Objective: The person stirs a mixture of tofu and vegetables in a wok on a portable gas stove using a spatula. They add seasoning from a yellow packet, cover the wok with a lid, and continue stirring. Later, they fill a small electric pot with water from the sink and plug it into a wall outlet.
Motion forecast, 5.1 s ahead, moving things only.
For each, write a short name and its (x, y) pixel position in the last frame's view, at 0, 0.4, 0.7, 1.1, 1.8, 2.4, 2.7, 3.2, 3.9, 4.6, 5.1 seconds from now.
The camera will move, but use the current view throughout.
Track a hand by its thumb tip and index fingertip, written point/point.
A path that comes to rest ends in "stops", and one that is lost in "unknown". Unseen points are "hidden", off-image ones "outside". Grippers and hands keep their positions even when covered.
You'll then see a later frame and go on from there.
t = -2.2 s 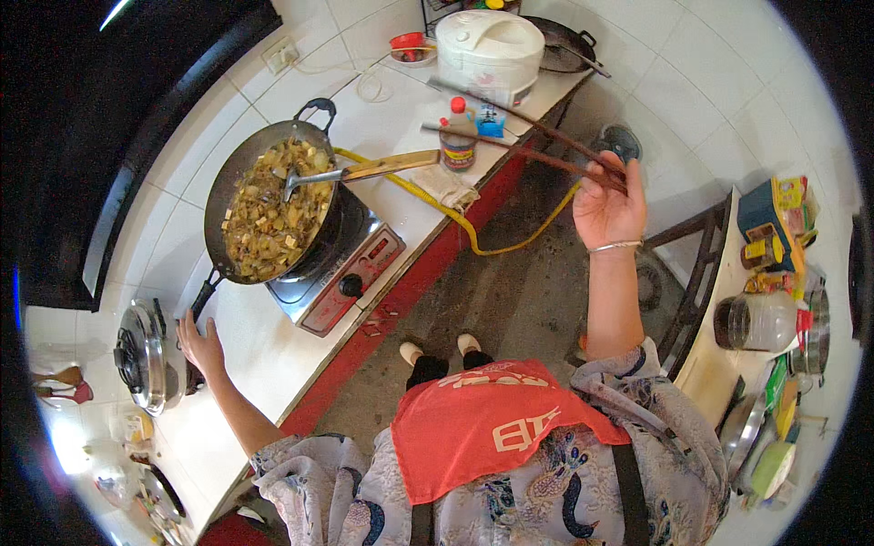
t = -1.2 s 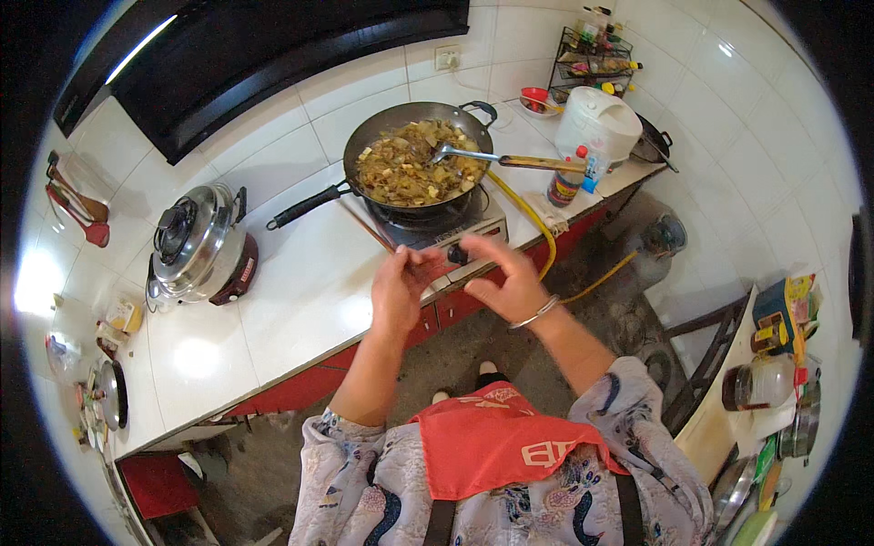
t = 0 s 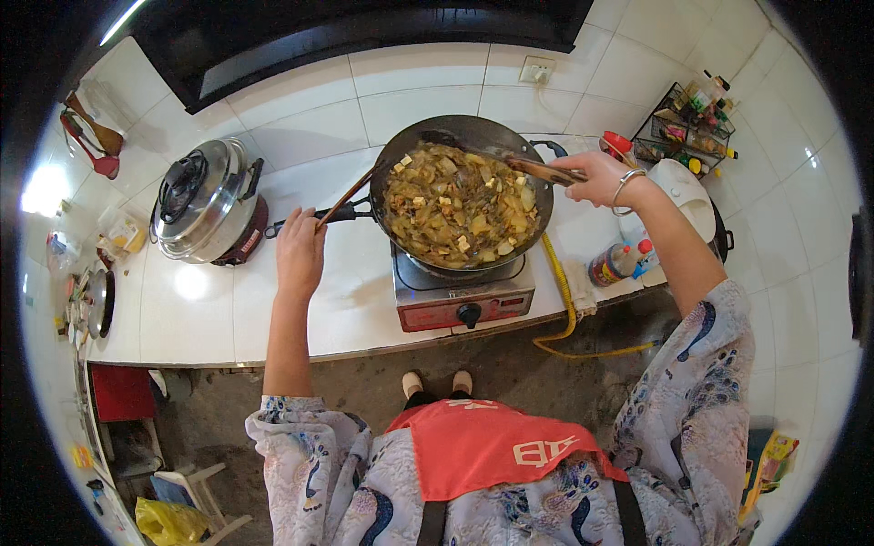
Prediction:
pair of dark brown chopsticks: (341, 202) (347, 196) (354, 198) (362, 201) (358, 204) (357, 204) (355, 202) (356, 202) (357, 201) (349, 207) (337, 180)
metal spatula with wooden handle: (511, 161) (510, 244) (553, 230) (492, 253) (578, 170) (536, 210) (536, 215) (551, 151) (531, 176) (592, 205) (582, 210)
left hand: (320, 228)/(315, 225) (327, 217)/(322, 213) (329, 219)/(324, 214) (338, 216)/(336, 211) (330, 222)/(326, 217) (327, 222)/(325, 218) (329, 220)/(326, 217) (330, 219)/(327, 216) (330, 221)/(326, 216) (325, 224)/(322, 220) (329, 214)/(326, 216)
right hand: (573, 193)/(552, 172) (595, 279)/(560, 261) (664, 268)/(632, 247) (537, 285)/(536, 273) (629, 177)/(639, 189) (578, 237)/(573, 237) (591, 246)/(590, 229) (632, 149)/(626, 147) (587, 208)/(579, 195) (677, 196)/(647, 190) (612, 226)/(609, 199)

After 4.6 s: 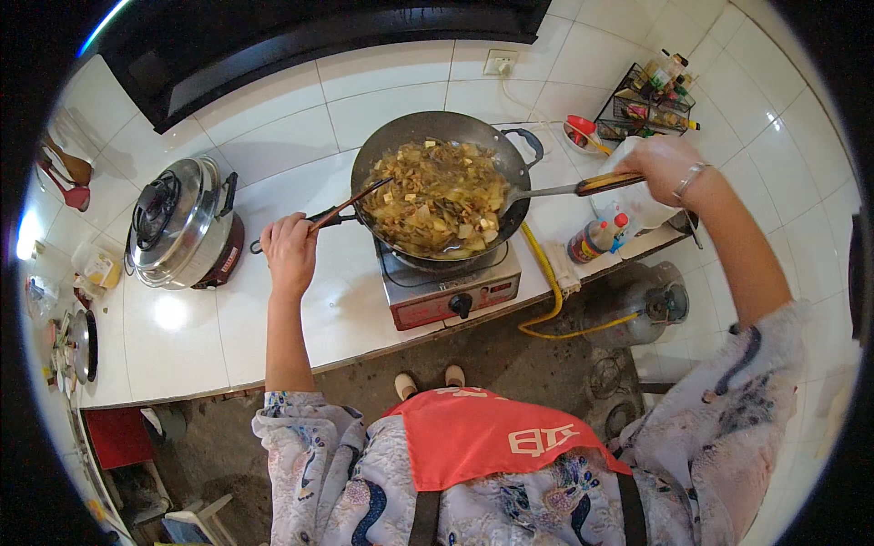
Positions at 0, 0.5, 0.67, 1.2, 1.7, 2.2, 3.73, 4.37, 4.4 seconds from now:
pair of dark brown chopsticks: (339, 209) (326, 182) (354, 192) (517, 234) (521, 233) (495, 214) (492, 212) (521, 207) (526, 207)
left hand: (316, 228)/(312, 224) (320, 217)/(317, 219) (366, 213)/(380, 235) (460, 268)/(471, 259) (303, 235)/(293, 209) (304, 237)/(296, 214) unknown
right hand: (658, 174)/(629, 171) (597, 207)/(593, 182) (525, 271)/(519, 240) (536, 260)/(525, 248) (556, 219)/(536, 221) (522, 195)/(505, 204) (504, 204)/(495, 204) (552, 195)/(535, 199) (560, 196)/(542, 200)

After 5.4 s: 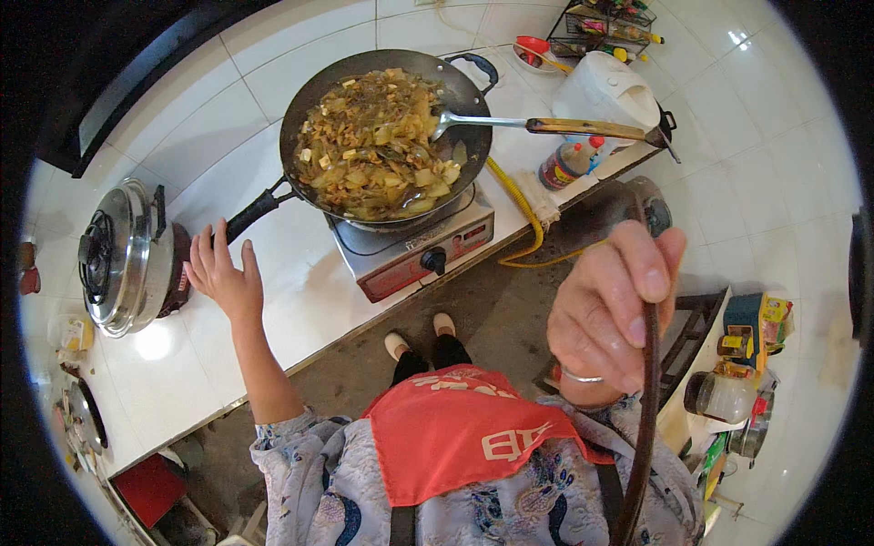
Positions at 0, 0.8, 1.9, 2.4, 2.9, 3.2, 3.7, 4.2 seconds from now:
pair of dark brown chopsticks: (649, 375) (536, 186) (551, 175) (389, 349) (327, 410) (318, 449) outside outside
left hand: (243, 243)/(222, 220) (247, 246)/(224, 221) (325, 242)/(310, 217) (379, 320)/(394, 315) (313, 381)/(320, 368) (308, 425)/(315, 413) outside outside
right hand: (673, 230)/(657, 283) (615, 198)/(574, 179) (590, 201)/(560, 177) (493, 334)/(465, 326) (412, 346)/(400, 342) (390, 364)/(380, 367) (292, 522)/(292, 517) outside

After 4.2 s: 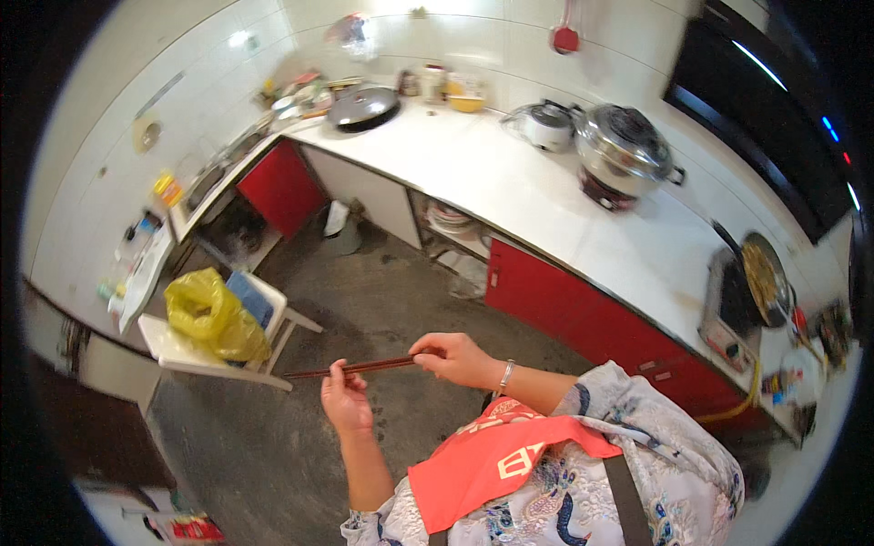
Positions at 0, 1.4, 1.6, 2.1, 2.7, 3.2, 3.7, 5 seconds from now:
pair of dark brown chopsticks: (362, 367) (336, 116) (331, 113) (336, 122) (326, 123) (328, 114) stops
small white electric pot with black interior: (548, 128) (548, 128) (548, 128) (548, 128) (548, 128) (548, 128) (527, 129) (312, 146)
small round glass lid: (550, 115) (550, 115) (550, 115) (550, 115) (550, 115) (545, 112) (530, 116) (393, 142)
left hand: (333, 364)/(343, 362) (341, 122)/(344, 123) (335, 119)/(338, 120) (337, 126)/(335, 129) (327, 123)/(325, 125) (366, 108)/(365, 105) (462, 140)/(468, 131) (299, 165)/(295, 165)
right hand: (421, 356)/(417, 353) (356, 131)/(357, 133) (348, 123)/(349, 126) (361, 123)/(361, 127) (430, 104)/(430, 108) (547, 113)/(562, 116) (530, 118)/(549, 121) (408, 151)/(419, 150)

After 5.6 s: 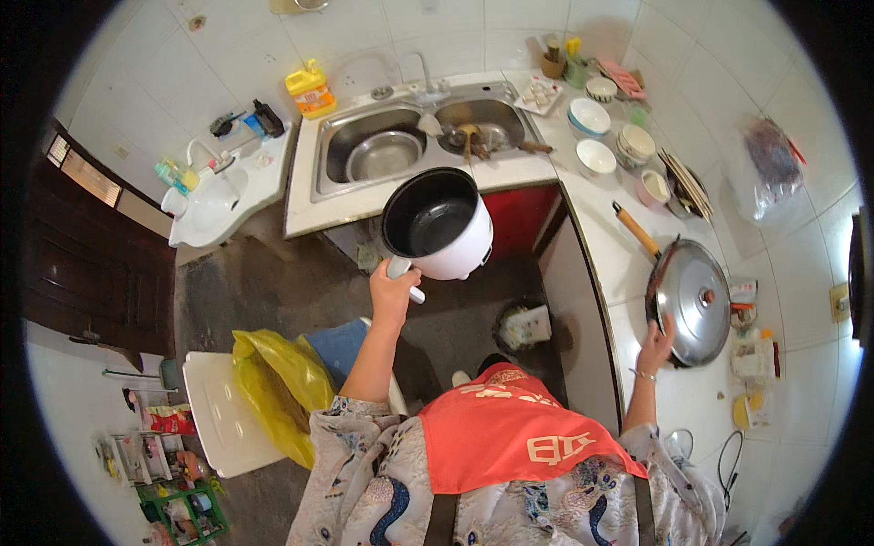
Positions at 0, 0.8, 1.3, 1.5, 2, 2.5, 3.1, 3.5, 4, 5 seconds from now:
small white electric pot with black interior: (438, 225) (379, 126) (393, 115) (389, 118) (391, 114) (394, 125) (388, 128) (389, 131) (391, 122) (567, 275)
faucet handle: (445, 86) (432, 74) (432, 80) (433, 82) (429, 78) (428, 76) (428, 77) (429, 77) (433, 71) hidden
left hand: (417, 267)/(411, 262) (364, 153)/(358, 154) (382, 142)/(375, 143) (380, 144)/(373, 145) (380, 141)/(373, 143) (382, 151)/(375, 152) (378, 155)/(372, 156) (378, 158)/(373, 158) (379, 150)/(373, 150) (509, 283)/(505, 271)
right hand: (653, 326)/(666, 317) (445, 91)/(454, 93) (453, 109)/(444, 104) (452, 107)/(445, 106) (450, 106)/(443, 102) (448, 104)/(441, 101) (450, 104)/(443, 101) (450, 104)/(443, 101) (449, 102)/(451, 96) (622, 315)/(612, 299)

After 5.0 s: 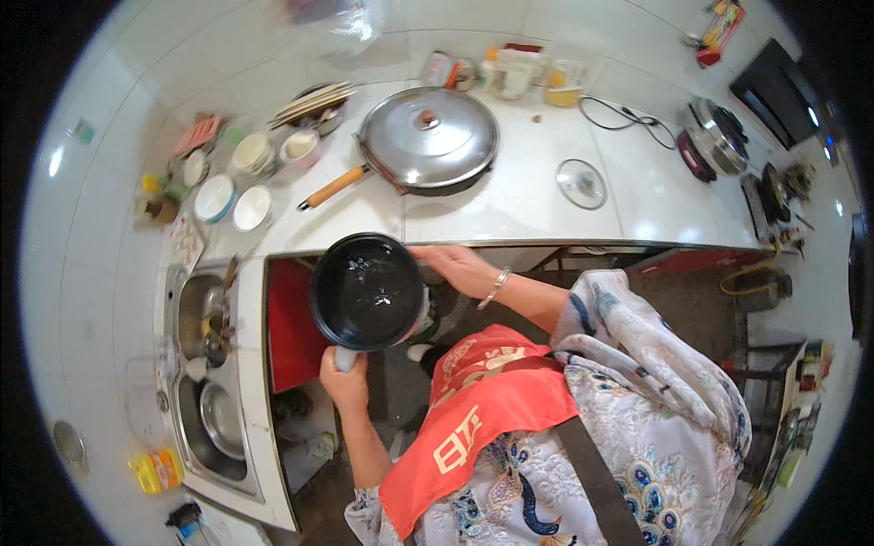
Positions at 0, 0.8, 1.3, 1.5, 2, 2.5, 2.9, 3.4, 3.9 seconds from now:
small white electric pot with black interior: (370, 292) (539, 185) (540, 185) (530, 203) (529, 211) (534, 196) (539, 190) stops
small round glass lid: (580, 183) (599, 184) (674, 197) stops
black power cord: (630, 119) (630, 119) (630, 119) (630, 119) (622, 124) (646, 103) (644, 110) (631, 127) (630, 124)
left hand: (364, 352)/(352, 352) (550, 216)/(544, 217) (555, 212)/(549, 213) (549, 229)/(541, 227) (554, 238)/(544, 237) (559, 222)/(550, 222) (568, 220)/(557, 223) (571, 221)/(556, 222) (522, 183)/(511, 187)
right hand: (425, 255)/(407, 253) (594, 191)/(588, 188) (663, 184)/(662, 177) (636, 138)/(636, 135) (626, 115)/(626, 115) (642, 127)/(642, 120) (625, 159)/(622, 155) (594, 189)/(590, 192) (589, 191)/(585, 192)

